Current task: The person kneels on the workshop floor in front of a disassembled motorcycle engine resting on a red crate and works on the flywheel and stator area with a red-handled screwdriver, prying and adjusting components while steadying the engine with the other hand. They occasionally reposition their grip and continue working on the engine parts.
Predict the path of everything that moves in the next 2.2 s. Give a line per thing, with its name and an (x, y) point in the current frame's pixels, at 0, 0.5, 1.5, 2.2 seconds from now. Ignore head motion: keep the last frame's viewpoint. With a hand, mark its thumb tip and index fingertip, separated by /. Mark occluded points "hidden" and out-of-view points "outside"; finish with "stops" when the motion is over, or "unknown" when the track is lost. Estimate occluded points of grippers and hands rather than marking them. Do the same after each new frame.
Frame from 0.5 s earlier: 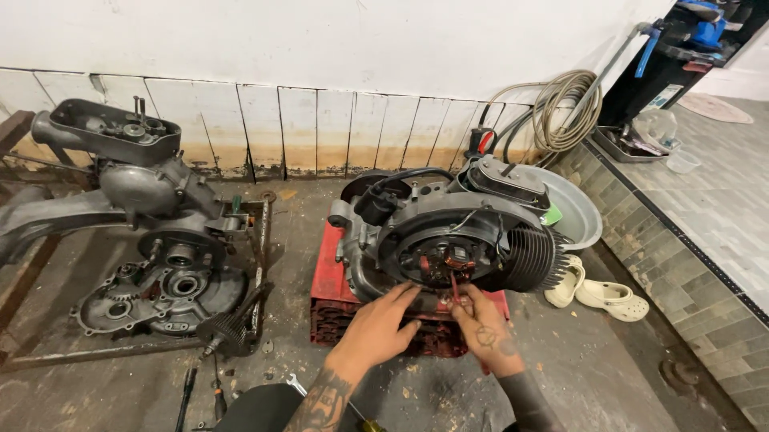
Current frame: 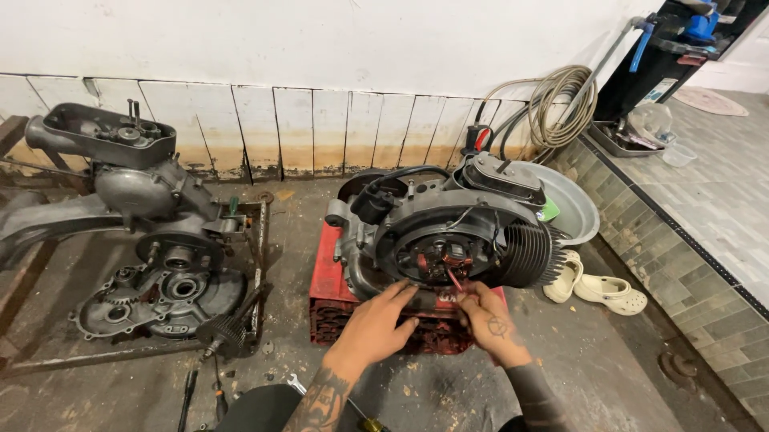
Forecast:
red-handled screwdriver: (455, 281) (464, 291) (447, 281) (416, 275)
left hand: (411, 323)/(412, 287) (412, 322)/(412, 289) (411, 324)/(413, 291) (368, 279)/(370, 258)
right hand: (464, 299)/(456, 295) (466, 302)/(465, 283) (448, 294)/(456, 284) (423, 307)/(427, 289)

